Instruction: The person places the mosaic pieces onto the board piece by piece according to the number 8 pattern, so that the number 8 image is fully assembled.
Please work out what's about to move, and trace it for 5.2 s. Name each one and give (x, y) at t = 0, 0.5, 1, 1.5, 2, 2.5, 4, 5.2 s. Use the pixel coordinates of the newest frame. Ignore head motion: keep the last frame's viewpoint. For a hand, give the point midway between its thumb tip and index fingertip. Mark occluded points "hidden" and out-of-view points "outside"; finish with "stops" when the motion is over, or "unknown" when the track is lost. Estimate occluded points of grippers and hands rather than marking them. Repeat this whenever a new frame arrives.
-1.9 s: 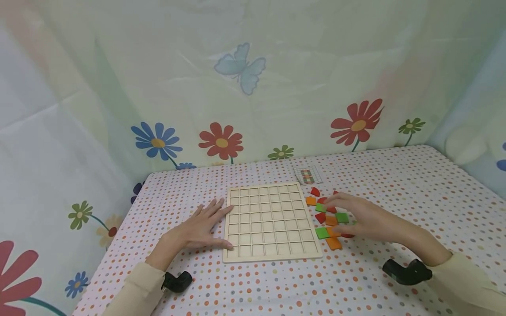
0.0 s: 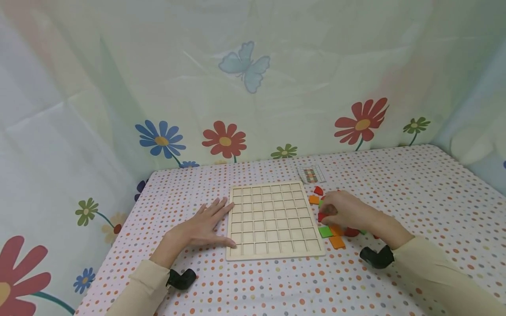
red quarter-circle tile: (322, 217) (319, 216) (318, 217) (300, 200) (269, 194) (257, 194) stops
right hand: (331, 221) (329, 219) (328, 220) (308, 204) (278, 193) (267, 190) (268, 196) (319, 235)

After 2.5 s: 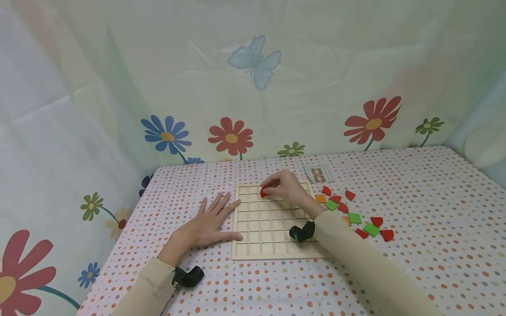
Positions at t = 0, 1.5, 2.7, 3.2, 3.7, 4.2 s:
right hand: (274, 189) (274, 195) (327, 237) (357, 247) stops

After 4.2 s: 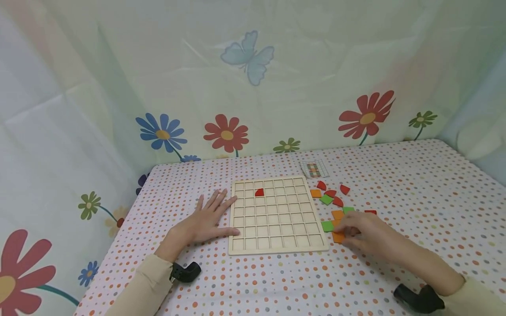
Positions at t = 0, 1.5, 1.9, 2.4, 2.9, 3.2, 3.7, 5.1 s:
orange square tile: (338, 237) (334, 232) (301, 207) (277, 190) (271, 191) stops
right hand: (349, 240) (342, 233) (311, 207) (287, 188) (279, 189) (278, 188) (278, 189) (279, 193)

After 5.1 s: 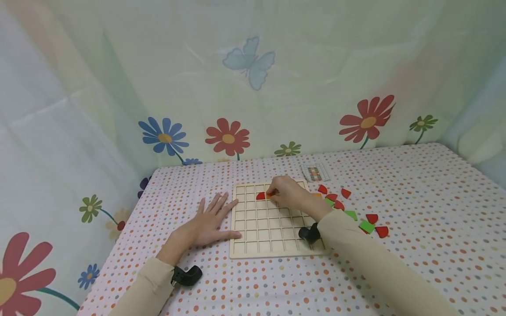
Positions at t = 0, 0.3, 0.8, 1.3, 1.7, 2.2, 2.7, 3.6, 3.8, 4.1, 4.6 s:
red quarter-circle tile: (358, 232) (358, 232) (358, 232) (358, 232) (355, 231) (354, 230) (343, 215) (294, 193) (288, 193) (287, 192) (283, 190)
right hand: (280, 196) (286, 199) (333, 223) (363, 233) (362, 231) (363, 233) (347, 225) (298, 196) (295, 195) (293, 196) (291, 190)

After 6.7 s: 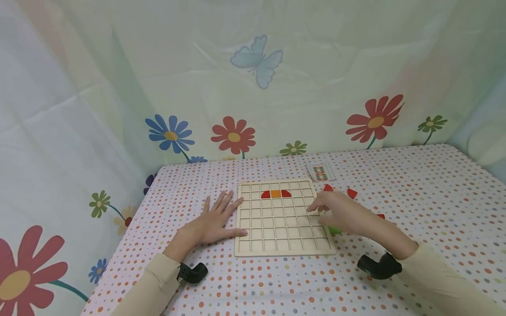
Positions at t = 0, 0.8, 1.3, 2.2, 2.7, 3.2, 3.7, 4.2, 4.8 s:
green square tile: (335, 230) (333, 227) (336, 229) (274, 199) (265, 202) stops
right hand: (323, 219) (340, 228) (342, 231) (284, 198) (274, 201) (274, 202) (276, 204) (302, 230) (359, 220)

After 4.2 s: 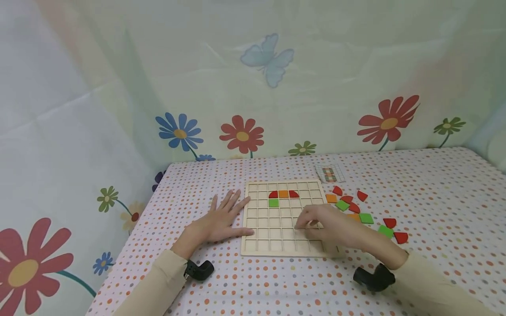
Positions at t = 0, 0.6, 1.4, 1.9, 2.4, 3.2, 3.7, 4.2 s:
green square tile: (366, 219) (366, 219) (366, 216) (366, 216) (364, 213) (297, 201) stops
right hand: (309, 232) (368, 223) (375, 220) (377, 220) (372, 212) (306, 199) stops

